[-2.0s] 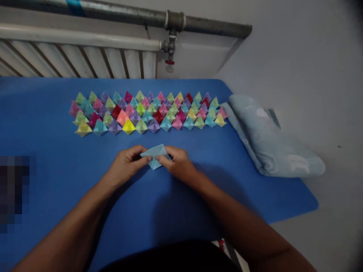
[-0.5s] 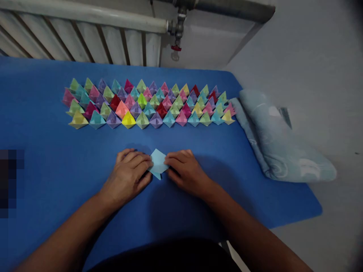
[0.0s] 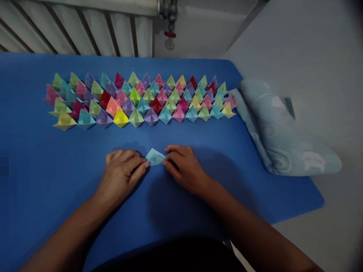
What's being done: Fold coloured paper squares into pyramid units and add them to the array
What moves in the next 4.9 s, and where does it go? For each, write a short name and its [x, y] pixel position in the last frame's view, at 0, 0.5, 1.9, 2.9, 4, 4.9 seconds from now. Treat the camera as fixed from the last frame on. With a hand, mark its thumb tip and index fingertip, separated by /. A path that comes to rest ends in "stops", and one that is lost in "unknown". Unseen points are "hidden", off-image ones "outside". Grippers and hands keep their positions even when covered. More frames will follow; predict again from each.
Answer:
left hand: [148, 163]/[148, 164] [148, 158]/[143, 163] [149, 166]/[154, 161] [146, 174]/[156, 163] [154, 169]/[158, 166] [154, 161]/[155, 158]
right hand: [164, 161]/[164, 163] [163, 158]/[165, 162] [164, 155]/[169, 154] [159, 165]/[156, 146] [160, 177]/[155, 161] [174, 155]/[168, 150]

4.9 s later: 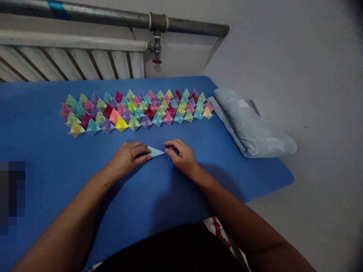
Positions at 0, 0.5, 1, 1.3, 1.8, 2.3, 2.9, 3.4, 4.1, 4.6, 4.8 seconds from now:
light blue folded paper: [154, 152] [148, 146] [132, 144] [134, 148] [131, 147] [137, 149] [139, 150] [135, 152] [139, 152] [143, 154] [143, 155]
left hand: [150, 155]/[151, 154] [143, 150]/[146, 150] [135, 146]/[133, 143] [138, 148]/[136, 144] [133, 150]/[132, 153] [133, 151]/[134, 144] [134, 152]/[134, 146] [134, 148]/[127, 144] [142, 152]/[138, 150] [146, 157]/[146, 157] [146, 158]/[147, 157]
right hand: [166, 149]/[162, 145] [167, 147]/[163, 144] [144, 142]/[141, 139] [144, 145]/[142, 145] [133, 154]/[132, 148] [144, 149]/[137, 146] [148, 146]/[139, 146] [144, 157]/[134, 153] [142, 144]/[145, 149] [141, 144]/[144, 144] [140, 145]/[142, 144]

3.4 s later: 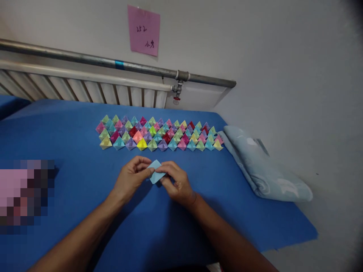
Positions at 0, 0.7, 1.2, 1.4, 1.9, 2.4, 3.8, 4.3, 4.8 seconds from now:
light blue folded paper: [156, 172] [158, 172] [161, 174] [161, 175] [163, 174] [164, 173] [159, 180] stops
left hand: [158, 168]/[150, 163] [163, 172]/[157, 170] [164, 178]/[162, 177] [165, 179]/[164, 178] [167, 183]/[160, 186] [167, 181]/[155, 186] [153, 177]/[157, 180] [153, 181]/[157, 180] [152, 182]/[154, 179]
right hand: [162, 177]/[155, 173] [162, 165]/[162, 170] [161, 165]/[162, 166] [161, 166]/[160, 165] [165, 164]/[166, 169] [166, 161]/[167, 168] [156, 169]/[158, 171] [164, 186]/[159, 185] [161, 183]/[160, 182]

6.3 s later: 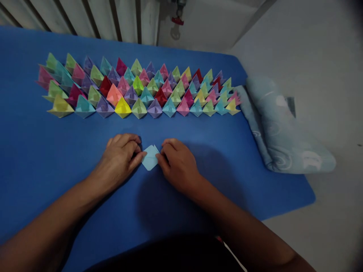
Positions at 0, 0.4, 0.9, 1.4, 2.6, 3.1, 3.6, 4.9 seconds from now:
left hand: [144, 151]/[139, 154] [142, 151]/[136, 153] [145, 155]/[148, 148] [144, 159]/[148, 158] [147, 160]/[155, 159] [147, 160]/[155, 159] [145, 159]/[157, 155] [151, 152]/[151, 153]
right hand: [158, 153]/[159, 155] [158, 153]/[161, 156] [158, 159]/[156, 155] [161, 153]/[160, 156] [156, 151]/[157, 155] [159, 166]/[154, 156] [160, 159]/[158, 157] [158, 155]/[160, 155]

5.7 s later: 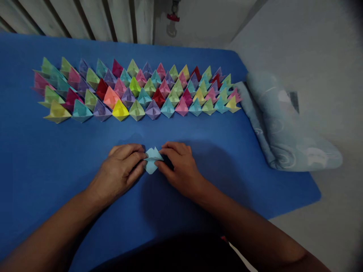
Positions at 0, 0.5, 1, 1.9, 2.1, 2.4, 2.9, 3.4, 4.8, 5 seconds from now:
left hand: [145, 162]/[148, 157] [145, 162]/[148, 157] [144, 162]/[149, 158] [149, 162]/[154, 149] [148, 162]/[155, 151] [147, 161]/[154, 150] [148, 164]/[154, 154] [148, 159]/[153, 154] [142, 164]/[151, 157] [149, 156]/[148, 161]
right hand: [156, 160]/[157, 154] [158, 159]/[157, 155] [158, 160]/[153, 159] [159, 160]/[153, 156] [161, 161]/[152, 156] [161, 162]/[153, 158] [161, 160]/[153, 158] [157, 157]/[156, 157] [159, 156]/[161, 155] [168, 153]/[165, 150]

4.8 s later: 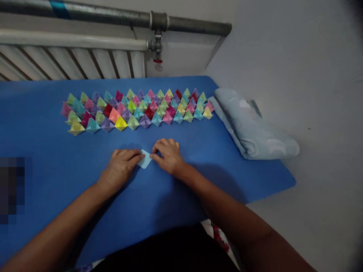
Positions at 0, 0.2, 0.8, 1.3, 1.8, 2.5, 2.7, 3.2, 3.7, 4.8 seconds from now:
left hand: [137, 160]/[144, 156] [142, 154]/[143, 159] [143, 157]/[134, 154] [150, 157]/[136, 159] [143, 160]/[142, 159] [139, 166]/[147, 160] [140, 166]/[149, 163] [141, 166]/[148, 163] [140, 166]/[146, 164] [143, 158]/[145, 154]
right hand: [151, 155]/[153, 154] [158, 152]/[156, 150] [158, 145]/[158, 145] [147, 159]/[150, 161] [151, 158]/[151, 161] [156, 164]/[145, 158] [159, 163]/[146, 158] [152, 167]/[150, 164] [154, 164]/[152, 164] [153, 158]/[154, 162]

